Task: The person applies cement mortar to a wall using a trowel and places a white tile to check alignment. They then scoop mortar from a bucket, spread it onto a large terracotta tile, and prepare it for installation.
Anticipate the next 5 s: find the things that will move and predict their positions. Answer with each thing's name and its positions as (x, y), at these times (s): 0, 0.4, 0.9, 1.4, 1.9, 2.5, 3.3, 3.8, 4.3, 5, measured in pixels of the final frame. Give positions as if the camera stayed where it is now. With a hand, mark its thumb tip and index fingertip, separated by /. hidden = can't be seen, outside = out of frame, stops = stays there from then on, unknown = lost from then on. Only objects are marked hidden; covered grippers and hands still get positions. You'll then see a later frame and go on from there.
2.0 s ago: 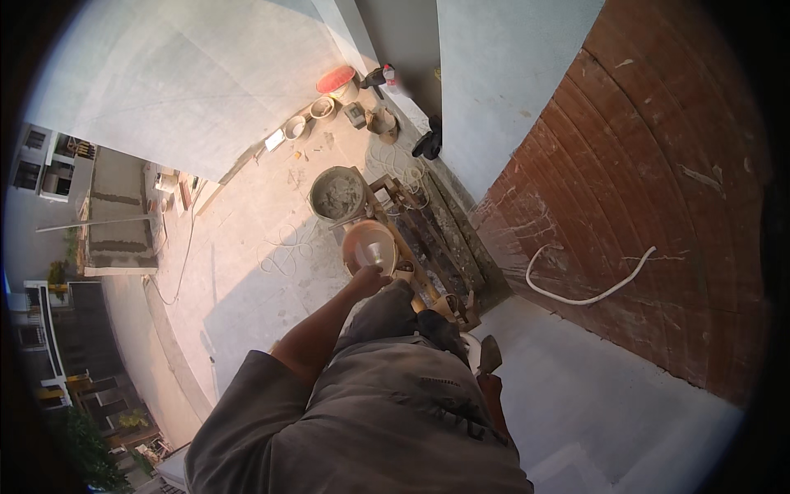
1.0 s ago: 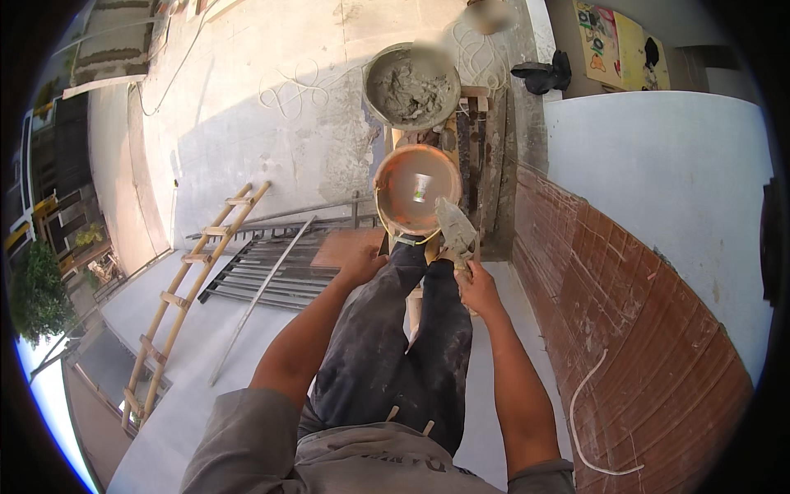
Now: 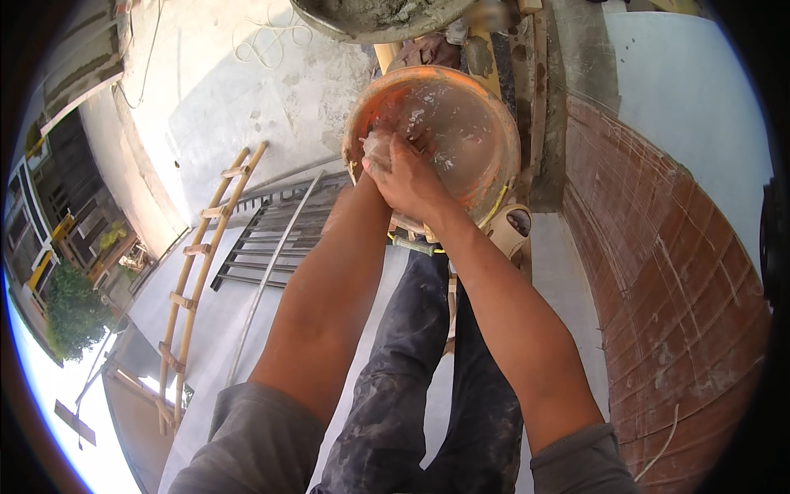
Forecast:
left hand: (422, 134)/(418, 120) (418, 129)/(429, 130) (549, 261)/(534, 264) (426, 169)/(428, 158) (423, 139)/(419, 142) (472, 171)/(478, 177) (342, 275)/(343, 263) unknown
right hand: (394, 143)/(420, 127) (447, 107)/(438, 119) (434, 124)/(440, 124) (385, 149)/(383, 163) (421, 129)/(428, 122) (439, 124)/(449, 131) (624, 400)/(634, 386) (683, 473)/(694, 448) unknown

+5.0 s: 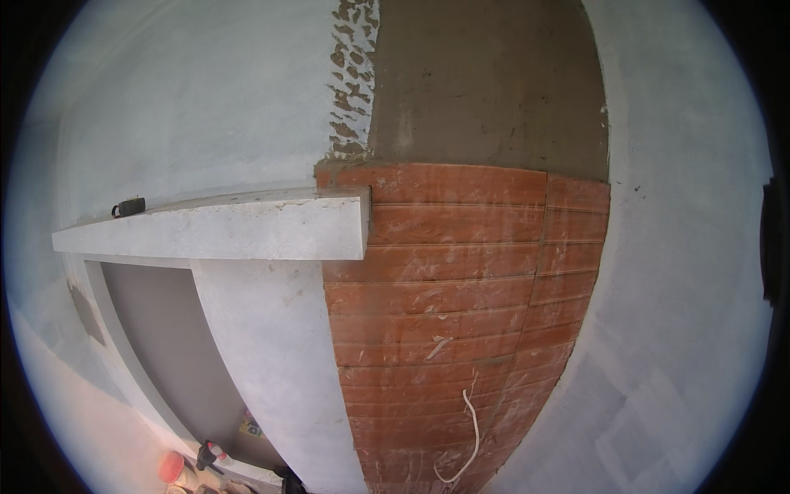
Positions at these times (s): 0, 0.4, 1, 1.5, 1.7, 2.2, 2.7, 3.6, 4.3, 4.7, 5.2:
printed white plastic cup: outside outside outside outside outside outside outside (495, 205) (619, 251) (401, 487) outside
left hand: outside outside outside outside outside outside outside (308, 236)/(307, 196) (319, 255)/(304, 188) outside outside
right hand: (445, 469)/(449, 467) outside outside outside outside outside outside (475, 187)/(473, 177) (623, 254)/(640, 226) outside/(435, 488) outside

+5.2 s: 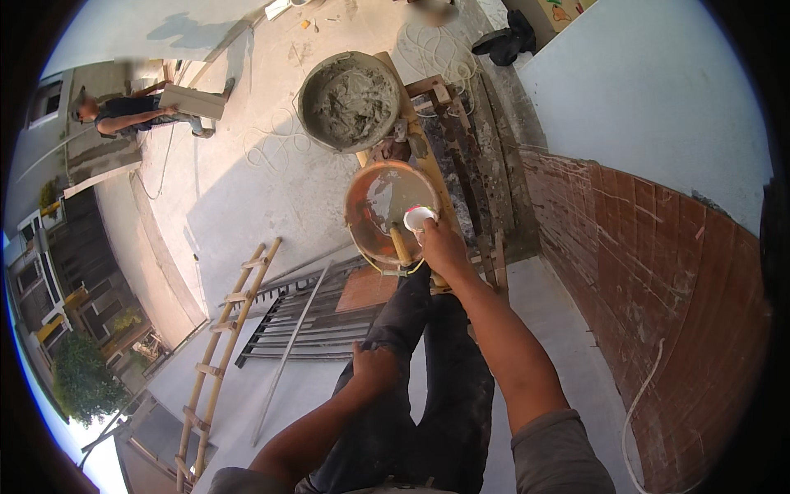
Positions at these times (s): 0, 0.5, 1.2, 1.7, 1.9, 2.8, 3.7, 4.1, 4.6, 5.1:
printed white plastic cup: (420, 221) (410, 196) (683, 413) outside hidden hidden hidden hidden (507, 323) (418, 220)
right hand: (424, 236)/(430, 229) (413, 212)/(415, 203) (659, 432)/(674, 426) outside unknown

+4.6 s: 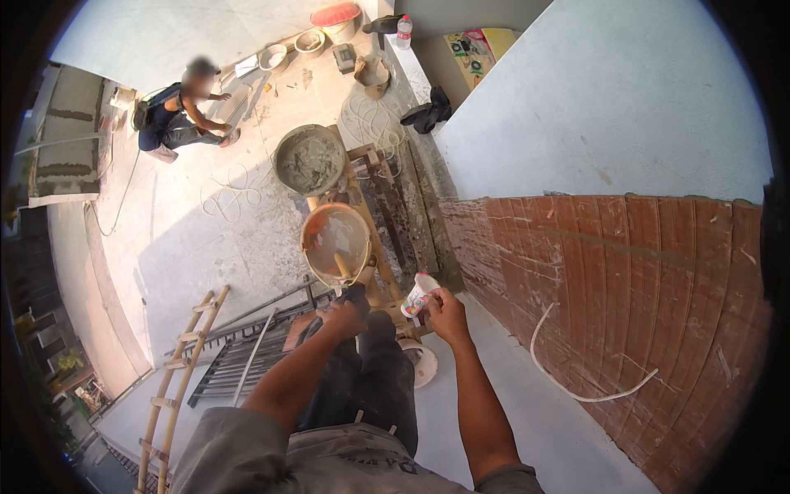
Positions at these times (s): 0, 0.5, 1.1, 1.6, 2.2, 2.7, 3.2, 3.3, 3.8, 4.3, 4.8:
printed white plastic cup: (418, 295) (356, 255) (434, 265) (567, 395) hidden (489, 398) (460, 338) (438, 307) (426, 283) (412, 254) (612, 365)
left hand: (367, 331)/(348, 303) (361, 357)/(337, 337) (362, 292)/(364, 274) unknown
right hand: (427, 298)/(430, 296) (352, 239)/(356, 242) (429, 286)/(436, 276) (549, 402)/(567, 397) unknown

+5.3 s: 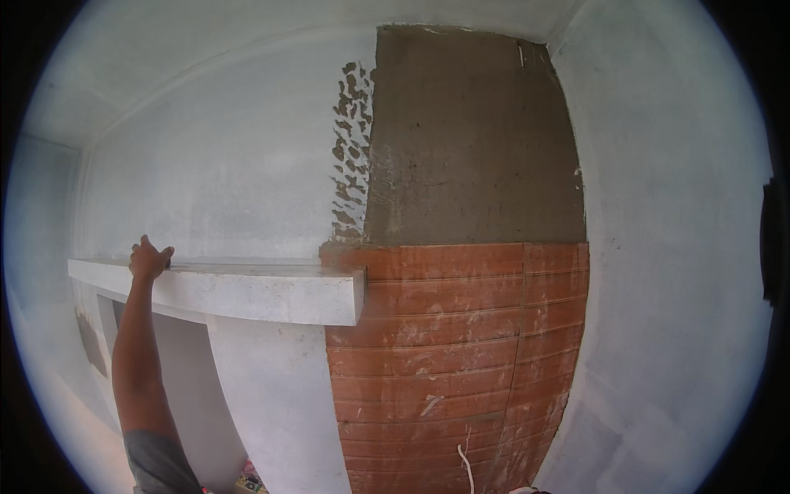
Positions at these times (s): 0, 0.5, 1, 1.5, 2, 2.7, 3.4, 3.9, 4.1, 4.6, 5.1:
printed white plastic cup: (523, 490) (543, 407) (537, 207) (515, 421) (536, 473) outside hidden outside outside outside (528, 491)
black tape measure: (162, 261) (153, 259) (170, 262) (148, 253) (130, 411) hidden hidden hidden hidden hidden hidden
left hand: (167, 252)/(141, 237) (182, 258)/(165, 246) (168, 258)/(160, 252) (151, 251)/(146, 243) (139, 409)/(130, 409) unknown
right hand: outside outside (537, 184)/(550, 191) (488, 394)/(507, 399) (492, 464)/(498, 463) outside unknown

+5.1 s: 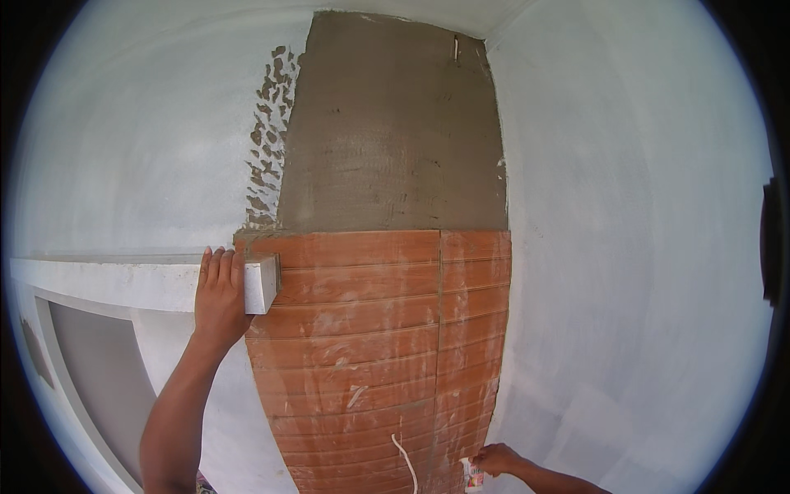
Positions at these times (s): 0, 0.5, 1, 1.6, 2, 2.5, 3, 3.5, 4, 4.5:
printed white plastic cup: (473, 474) (458, 283) (414, 453) outside outside hidden hidden hidden hidden hidden
left hand: (249, 306)/(237, 256) (233, 346)/(221, 292) unknown
right hand: (471, 466)/(480, 466) (458, 274)/(468, 276) unknown

